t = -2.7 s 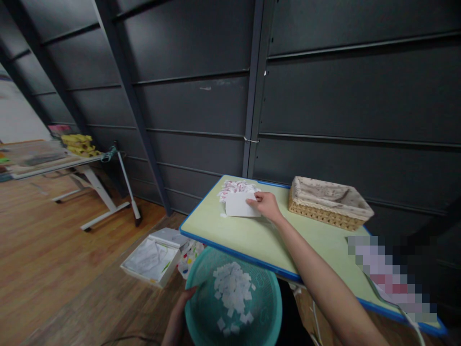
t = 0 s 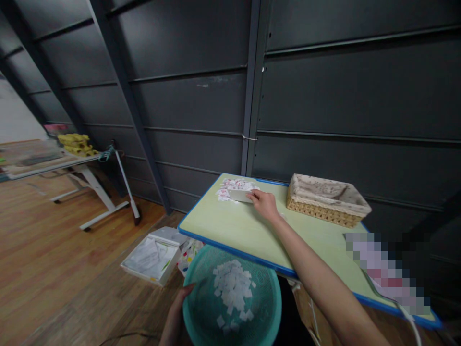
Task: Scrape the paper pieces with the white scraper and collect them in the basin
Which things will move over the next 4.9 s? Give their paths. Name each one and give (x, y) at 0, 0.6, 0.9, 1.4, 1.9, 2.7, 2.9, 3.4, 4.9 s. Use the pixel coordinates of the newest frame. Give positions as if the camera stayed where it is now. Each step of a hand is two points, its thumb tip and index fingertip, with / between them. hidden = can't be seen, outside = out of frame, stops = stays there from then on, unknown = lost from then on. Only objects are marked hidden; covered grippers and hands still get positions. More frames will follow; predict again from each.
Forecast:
white scraper: (240, 196) (250, 195) (248, 196) (247, 196) (247, 195) (239, 199) hidden hidden (246, 201)
small white paper piece: hidden hidden (237, 207) (236, 211) (236, 211) (236, 211) (236, 211) hidden (229, 218)
right hand: (249, 195)/(248, 198) (259, 190)/(258, 190) (256, 191)/(256, 194) unknown

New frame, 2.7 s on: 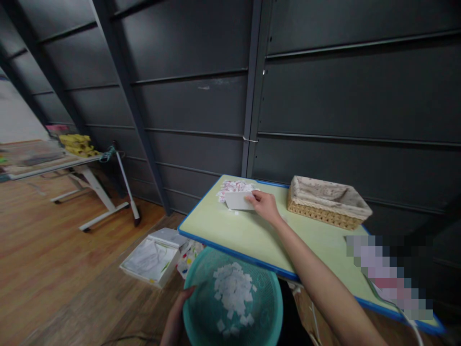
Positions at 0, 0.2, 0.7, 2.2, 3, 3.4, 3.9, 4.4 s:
white scraper: (239, 201) hidden hidden (246, 202) (241, 208) (240, 220) (243, 220) hidden
small white paper piece: (236, 212) (236, 212) hidden (229, 219) (226, 223) (227, 240) (227, 245) hidden

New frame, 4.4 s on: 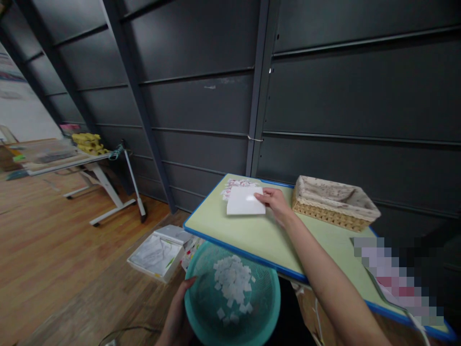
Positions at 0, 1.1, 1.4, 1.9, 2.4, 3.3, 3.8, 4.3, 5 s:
white scraper: hidden (249, 196) (252, 196) (254, 197) (260, 200) (263, 205) (262, 204) (265, 201) (257, 205)

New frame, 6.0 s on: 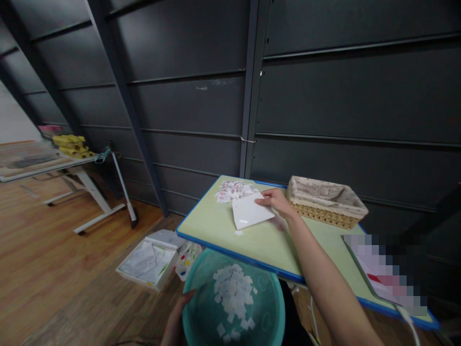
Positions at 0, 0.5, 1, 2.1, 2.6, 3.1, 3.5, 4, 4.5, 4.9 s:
white scraper: (251, 211) (247, 219) (244, 200) (253, 202) (253, 205) (256, 209) (247, 213) (245, 213) (244, 213) (238, 225)
small white paper piece: hidden hidden hidden hidden (235, 229) (235, 229) (230, 233) (229, 234) (229, 234) (225, 248)
right hand: (256, 203)/(263, 205) (249, 209)/(260, 209) (253, 197)/(256, 200) (260, 195)/(258, 194) (259, 197)/(257, 198) (259, 200)/(260, 202) (251, 204)/(254, 206) (250, 205)/(253, 206) (247, 205)/(254, 208) (242, 215)/(250, 216)

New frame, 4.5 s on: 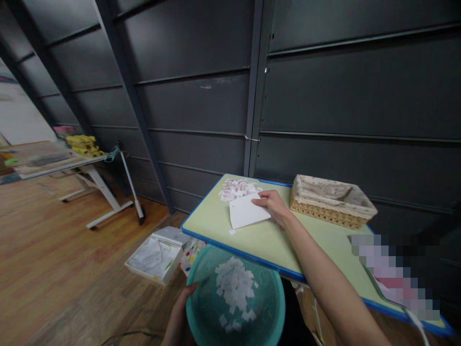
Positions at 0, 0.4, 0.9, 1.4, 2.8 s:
white scraper: (248, 211) (241, 223) (250, 194) (246, 197) (245, 200)
small white paper piece: (232, 232) (229, 245) hidden hidden hidden
right hand: (250, 203)/(257, 206) (246, 213)/(254, 215) (259, 190)/(260, 193) (257, 194)/(258, 198) (254, 201)/(260, 203)

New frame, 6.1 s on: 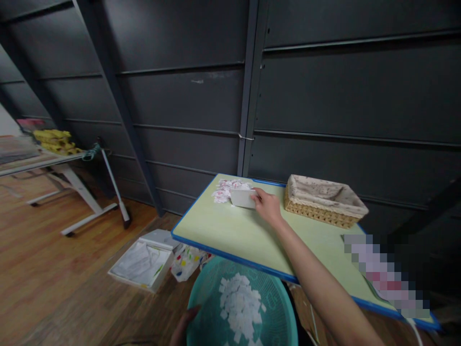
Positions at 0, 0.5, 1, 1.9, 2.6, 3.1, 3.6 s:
white scraper: (243, 198) (248, 198) hidden hidden (241, 214) (239, 223) (244, 198)
small white paper piece: hidden (234, 213) hidden hidden (224, 231) (222, 245) hidden

